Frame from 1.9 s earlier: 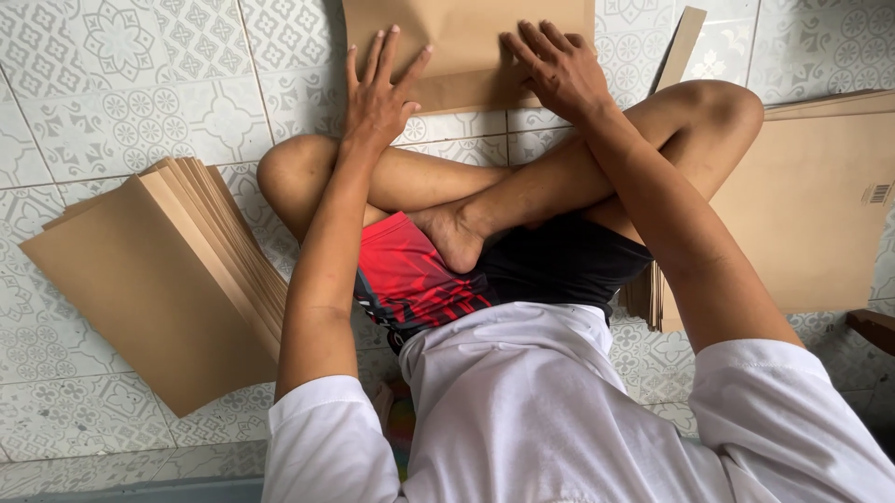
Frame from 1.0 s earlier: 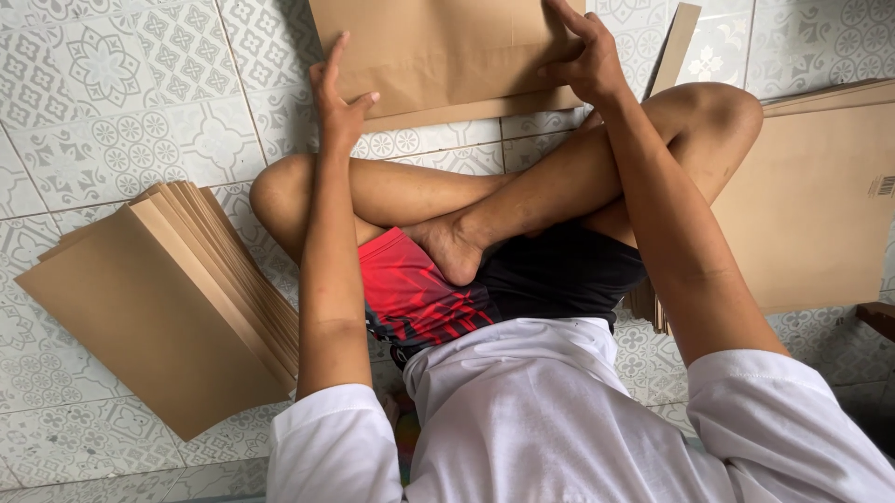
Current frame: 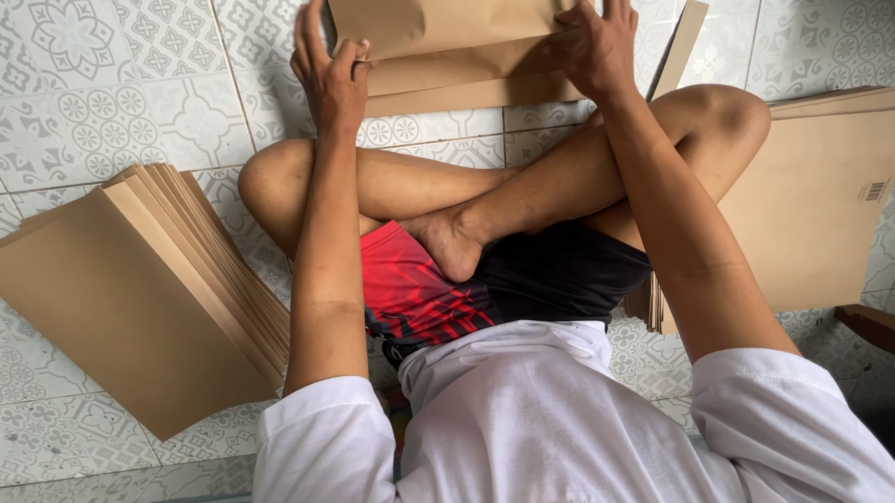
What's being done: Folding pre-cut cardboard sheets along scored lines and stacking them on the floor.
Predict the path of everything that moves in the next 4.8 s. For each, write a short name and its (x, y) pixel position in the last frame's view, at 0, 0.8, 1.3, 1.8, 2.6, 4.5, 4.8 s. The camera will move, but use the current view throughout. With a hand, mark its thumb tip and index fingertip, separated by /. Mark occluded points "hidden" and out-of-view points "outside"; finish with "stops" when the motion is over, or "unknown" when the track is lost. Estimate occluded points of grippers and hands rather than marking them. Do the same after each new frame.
brown cardboard sheet: (454, 25) (462, 19) (462, 26) (466, 42) (469, 36) (455, 26) (449, 11)
left hand: (369, 55)/(362, 59) (405, 75)/(440, 44) (399, 91)/(434, 52) (427, 98)/(443, 66) (499, 49)/(475, 6) (378, 47)/(328, 20) (383, 44)/(331, 20)
right hand: (541, 51)/(560, 3) (518, 64)/(485, 34) (528, 64)/(501, 37) (519, 80)/(499, 42) (507, 133)/(492, 51) unknown

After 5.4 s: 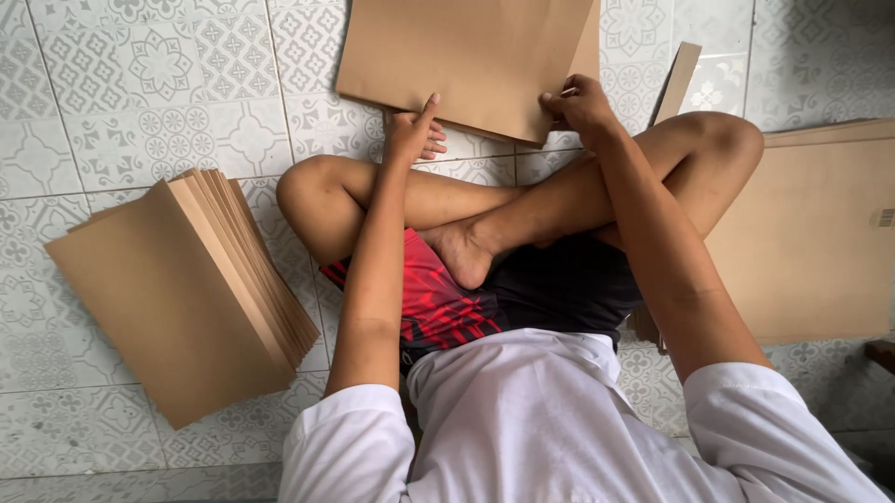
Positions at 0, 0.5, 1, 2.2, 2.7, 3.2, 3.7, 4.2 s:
brown cardboard sheet: (468, 49) (451, 54) (494, 73) (173, 393) (199, 370) (179, 344) (155, 325) (155, 325)
left hand: (438, 97)/(439, 132) (415, 103)/(411, 106) (424, 111)/(422, 101) unknown
right hand: (544, 95)/(549, 94) (569, 70)/(585, 87) (574, 71)/(574, 77) (272, 383)/(246, 318) (270, 365)/(257, 317) (268, 348)/(243, 302) (301, 244)/(299, 227) (564, 106)/(578, 94)

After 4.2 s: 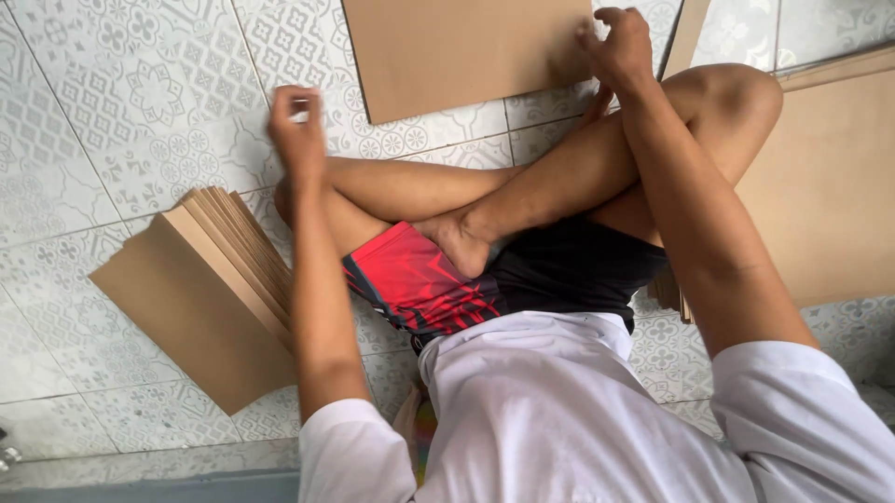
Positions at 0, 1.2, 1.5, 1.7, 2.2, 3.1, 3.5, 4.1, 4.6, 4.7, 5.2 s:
brown cardboard sheet: (468, 39) outside outside outside outside outside stops
left hand: (315, 97)/(311, 98) (393, 82)/(381, 59) (394, 87)/(383, 59) (397, 90)/(380, 56) (394, 94)/(370, 58) (387, 102)/(369, 74) (382, 109)/(371, 76) (382, 108)/(371, 75) (383, 110)/(371, 76) (383, 110)/(371, 77) (389, 106)/(373, 79)
right hand: (578, 25)/(595, 8) (586, 21)/outside (586, 27)/(604, 15) (587, 31)/(606, 2) (578, 42)/(617, 2) (571, 55)/(593, 18) (567, 57)/(588, 38) (591, 41)/(598, 29) (594, 34)/(592, 43) (599, 38)/(593, 42) (583, 46)/(587, 32)

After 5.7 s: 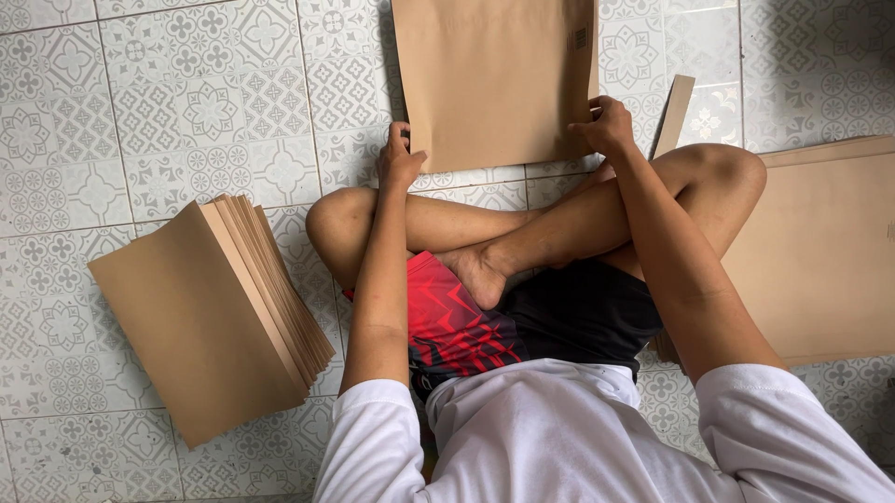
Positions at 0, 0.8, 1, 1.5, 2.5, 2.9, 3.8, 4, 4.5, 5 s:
brown cardboard sheet: (495, 74) (498, 71) (503, 70) (502, 75) (499, 98) (498, 98) (501, 90) (493, 93) (493, 84) (488, 84)
left hand: (420, 155)/(407, 131) (404, 134)/(387, 111) (420, 146)/(394, 93) (427, 154)/(414, 108) (428, 145)/(417, 117) (420, 135)/(418, 127) (421, 136)/(414, 140) stops
right hand: (575, 131)/(589, 106) (600, 97)/(609, 82) (585, 108)/(621, 48) (572, 138)/(572, 83) (572, 120)/(579, 89) (574, 114)/(580, 94) (454, 135)/(448, 123) (498, 130)/(501, 123) (491, 128)/(494, 125) (547, 136)/(546, 113)

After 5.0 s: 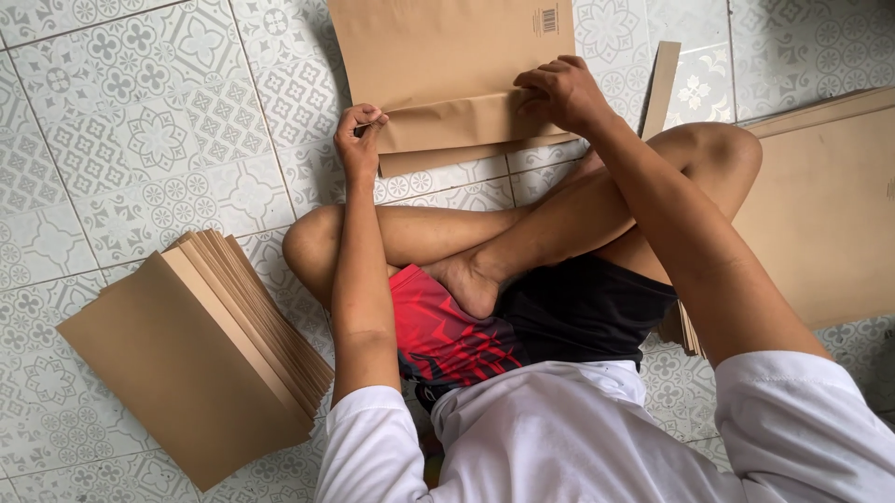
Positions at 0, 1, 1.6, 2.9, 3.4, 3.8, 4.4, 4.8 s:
brown cardboard sheet: (454, 59) (454, 55) (453, 62) (464, 70) (466, 99) stops
left hand: (386, 117)/(378, 123) (392, 121)/(382, 124) (414, 146)/(406, 119) (422, 141)/(435, 120) (436, 151)/(434, 123) (437, 148)/(433, 120) (432, 147)/(431, 114) (460, 147)/(442, 110)
right hand: (524, 109)/(520, 84) (549, 100)/(549, 71) (551, 99)/(542, 76) (530, 112)/(512, 95) (518, 137)/(510, 97) (509, 153)/(510, 100) (520, 158)/(505, 114) (515, 186)/(503, 119)

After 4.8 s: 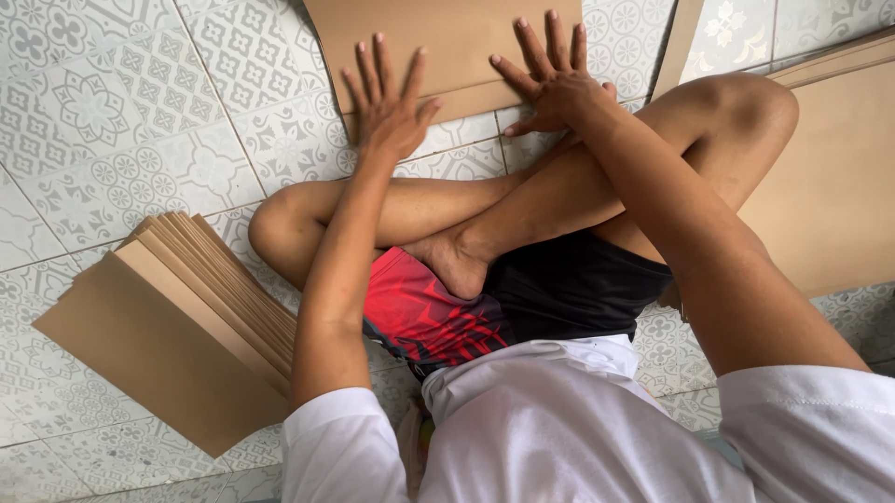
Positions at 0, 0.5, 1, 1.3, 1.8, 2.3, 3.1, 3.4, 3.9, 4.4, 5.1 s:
brown cardboard sheet: (450, 31) (448, 52) (436, 64) (445, 56) (426, 49) (433, 27) outside outside (447, 6) (449, 10) (459, 22)
left hand: (443, 97)/(420, 48) (482, 85)/(453, 42) (385, 95)/(356, 61) (390, 91)/(359, 57) (378, 97)/(347, 60) (375, 89)/(347, 51) (345, 80)/(331, 70) (342, 80)/(335, 85) (339, 98)/(324, 75) (338, 99)/(338, 79) (300, 45)/(292, 35)
right hand: (509, 142)/(495, 56) (504, 138)/(493, 60) (484, 117)/(481, 48) (411, 105)/(409, 44) (401, 61)/(408, 21) (527, 23)/(555, 4) outside/(582, 0) outside/(593, 4) (565, 7)/outside (566, 3)/outside outside

